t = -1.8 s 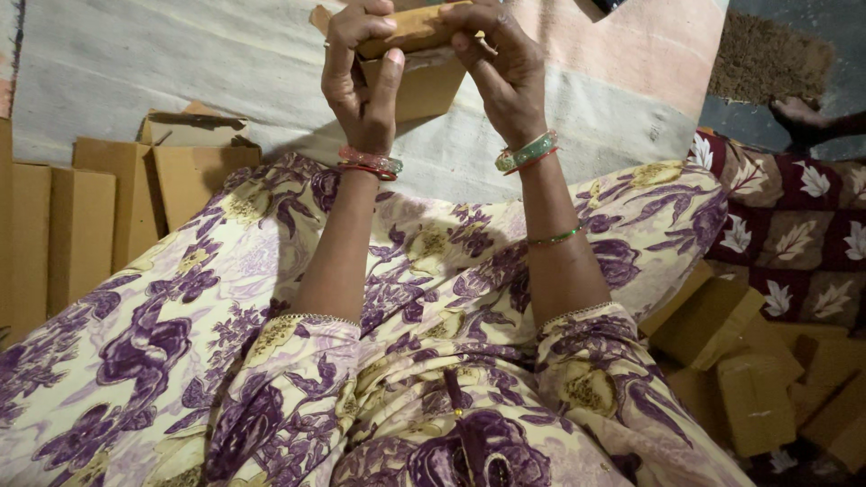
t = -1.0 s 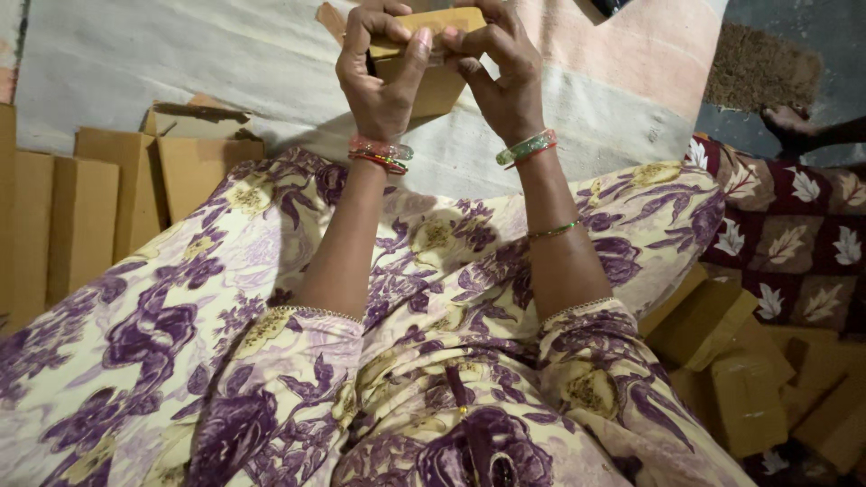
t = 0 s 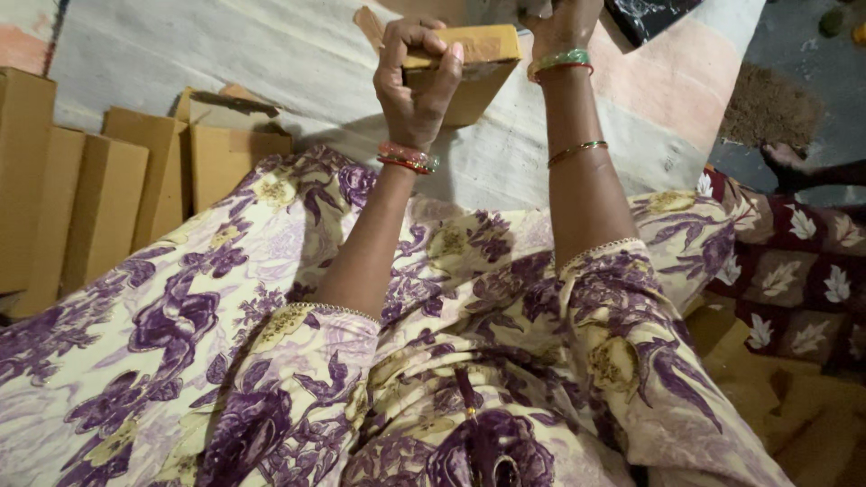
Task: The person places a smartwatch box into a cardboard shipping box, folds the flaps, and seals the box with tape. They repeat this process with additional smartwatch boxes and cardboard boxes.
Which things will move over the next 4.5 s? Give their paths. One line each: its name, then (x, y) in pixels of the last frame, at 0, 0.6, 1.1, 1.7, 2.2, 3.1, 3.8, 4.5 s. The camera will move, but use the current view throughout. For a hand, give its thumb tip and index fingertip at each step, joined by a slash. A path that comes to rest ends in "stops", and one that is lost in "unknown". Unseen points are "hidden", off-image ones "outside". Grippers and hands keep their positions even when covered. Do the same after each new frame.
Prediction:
brown cardboard shipping box: (460, 73) (461, 75) (460, 67) (465, 75) (457, 79) (463, 89) (467, 79) (479, 52)
left hand: (455, 51)/(437, 50) (454, 50)/(436, 46) (450, 38)/(436, 35) (467, 87)/(456, 36) (477, 69)/(451, 44) (483, 84)/(452, 57) (445, 43)/(438, 38) (460, 18)/(412, 5)
right hand: outside (524, 13)/(532, 20) (570, 1)/outside (495, 71)/(502, 67) (479, 58)/(495, 42) (481, 84)/(501, 58) (477, 87)/(476, 48) (473, 75)/(505, 52)

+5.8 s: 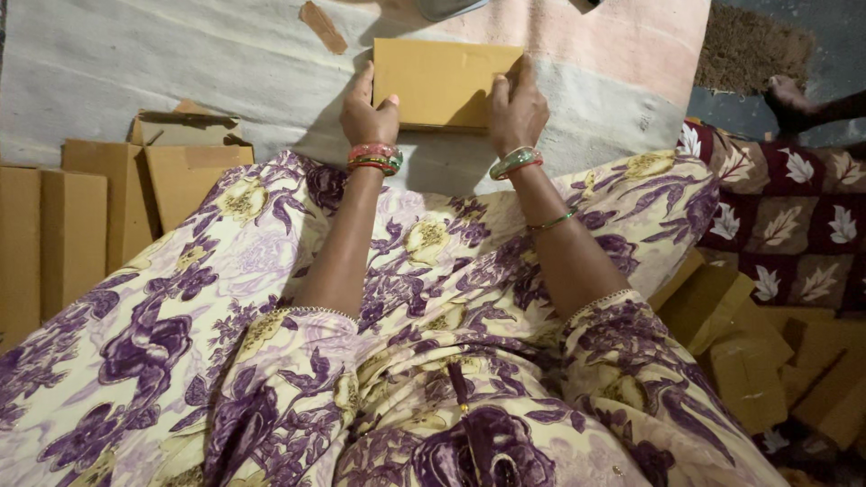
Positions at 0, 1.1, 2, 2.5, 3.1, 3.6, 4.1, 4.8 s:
brown cardboard shipping box: (444, 84) (431, 65) (431, 85) (432, 78) (428, 87) (430, 80) (427, 84) (429, 89)
left hand: (393, 98)/(368, 64) (279, 32)/(313, 34) (397, 66)/(341, 57) (438, 99)/(409, 59) (381, 80)/(329, 80) (314, 50)/(324, 53) (394, 92)/(346, 87) (381, 88)/(356, 78)
right hand: (504, 78)/(523, 53) (591, 23)/(548, 46) (466, 65)/(509, 35) (446, 87)/(464, 34) (461, 79)/(510, 38) (561, 25)/(524, 27) (486, 49)/(497, 25) (436, 86)/(481, 42)

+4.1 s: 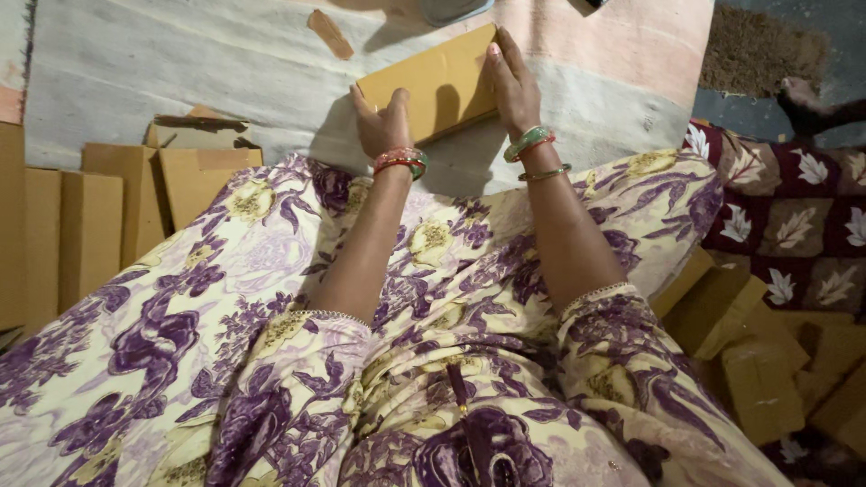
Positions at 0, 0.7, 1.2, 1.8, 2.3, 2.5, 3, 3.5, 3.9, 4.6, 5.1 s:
brown cardboard shipping box: (433, 85) (436, 90) (428, 94) (453, 111) (476, 100) (589, 44) (662, 53) (663, 48) (669, 46) (767, 272) (767, 272)
brown cardboard shipping box: (206, 170) (206, 170) (206, 170) (206, 170) (206, 170) (206, 170) (206, 170) (206, 170) (206, 170) (216, 175) (192, 38)
left hand: (401, 94)/(354, 89) (388, 89)/(364, 80) (379, 98)/(359, 84) (376, 79)/(370, 76) (388, 53)/(362, 54) (374, 50)/(358, 50) (351, 65)/(342, 54) (303, 69)/(297, 52) (243, 105)/(220, 86) (216, 117)/(195, 115) (46, 24)/(25, 13)
right hand: (492, 50)/(503, 26) (443, 87)/(487, 43) (434, 97)/(464, 49) (500, 69)/(501, 71) (541, 66)/(536, 74) (654, 65)/(639, 52) (666, 95)/(641, 82) (657, 82)/(638, 75) (667, 83)/(650, 75) (810, 128)/(800, 119) (564, 18)/(583, 3)

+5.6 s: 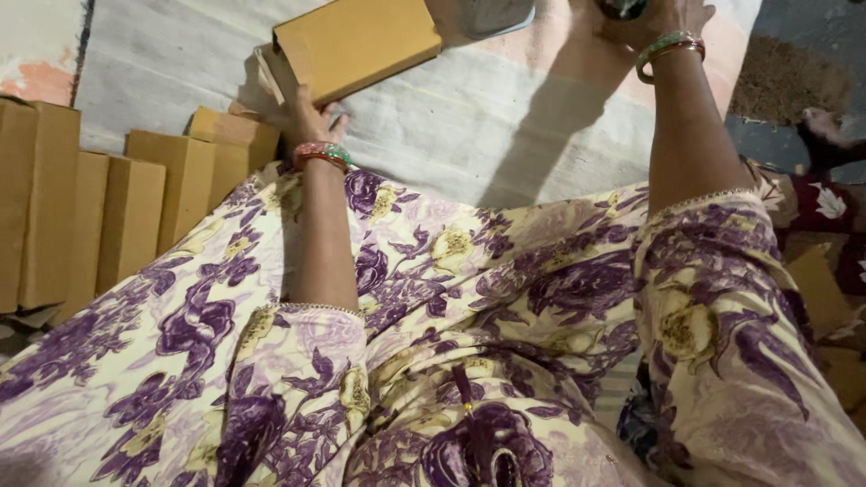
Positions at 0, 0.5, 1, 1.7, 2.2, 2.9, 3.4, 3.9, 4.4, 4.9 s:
brown cardboard shipping box: (355, 43) (331, 66) stops
black smartwatch box: (622, 7) (523, 87) (466, 89) (455, 86) (458, 91) (480, 82) (486, 82) (484, 81) (484, 78) (476, 71)
white smartwatch tray with orange strap: hidden hidden hidden hidden (445, 109) (451, 108) (389, 102) (347, 69) (356, 66) (428, 85)
left hand: (303, 84)/(289, 102) (439, 112)/(440, 116) (446, 119)/(452, 115) (441, 121)/(445, 120) (440, 120)/(440, 113) (430, 117)/(435, 118) (355, 88)/(356, 98) (293, 47)/(298, 63) (300, 43)/(305, 41) (404, 86)/(402, 93)
right hand: (600, 41)/outside (509, 168)/(555, 142) (484, 173)/(498, 97) (470, 154)/(479, 98) (467, 140)/(479, 87) (496, 116)/(494, 83) (507, 119)/(504, 81) (504, 118)/(500, 84) (503, 118)/(498, 80) (483, 114)/(495, 64)

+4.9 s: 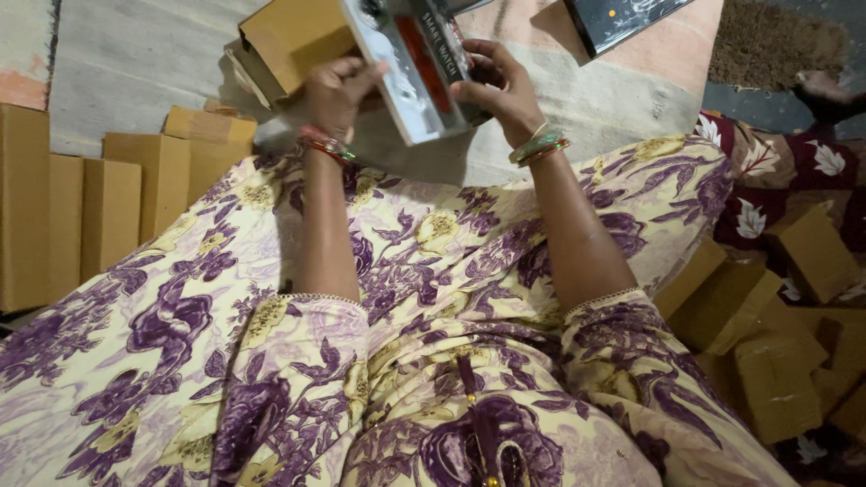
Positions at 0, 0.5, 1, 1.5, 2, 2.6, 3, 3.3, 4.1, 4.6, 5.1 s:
black smartwatch box: (449, 51) (428, 68) (427, 76) (428, 80) (419, 85) (417, 96) (439, 70) (438, 73) (442, 65) (477, 72) (495, 68)
white smartwatch tray with orange strap: (403, 68) (407, 93) (402, 91) (404, 90) hidden hidden hidden hidden hidden hidden hidden
left hand: (378, 68)/(377, 76) (401, 90)/(407, 97) (398, 92)/(403, 98) (400, 98)/(404, 98) (395, 78)/(392, 88) (370, 70)/(366, 72) (370, 62)/(371, 72) (378, 71)/(376, 76) (378, 74)/(377, 57) (434, 62)/(435, 44) (477, 49)/(475, 37)
right hand: (458, 94)/(469, 45) (437, 127)/(462, 65) (432, 155)/(440, 85) (438, 164)/(434, 83) (444, 170)/(422, 100) (461, 172)/(422, 110) (472, 120)/(494, 59) (469, 92)/(485, 60) (482, 91)/(507, 53) (500, 61)/(497, 75) (507, 72)/(488, 95)

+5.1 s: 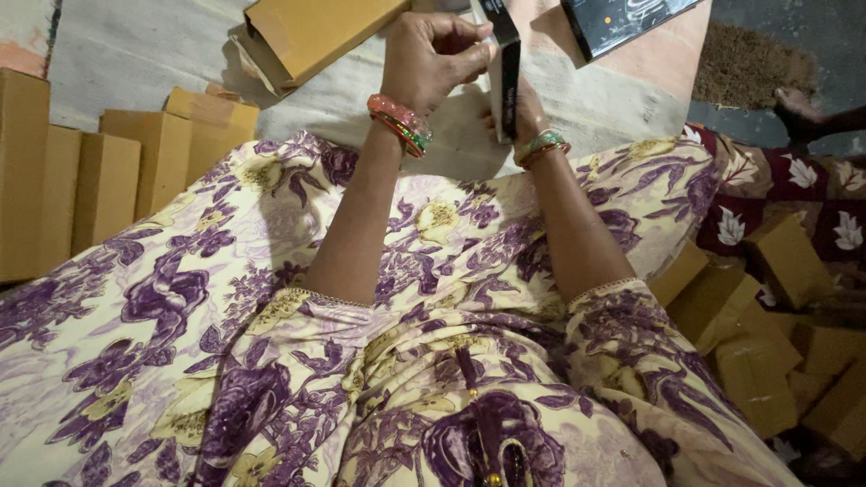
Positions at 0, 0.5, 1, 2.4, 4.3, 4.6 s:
brown cardboard shipping box: (319, 30) (319, 30) (319, 30) (321, 20) (428, 59) (406, 66)
black smartwatch box: (503, 65) (505, 76) (509, 78) (521, 26) hidden (406, 17)
left hand: (489, 44)/(488, 32) (505, 45)/(501, 38) (527, 46)/(520, 46) (291, 30)/(303, 45) outside/(371, 21) outside/(344, 36)
right hand: (514, 71)/(493, 92) (515, 55)/(535, 20) (528, 54)/(545, 41) (577, 42)/(572, 39) unknown

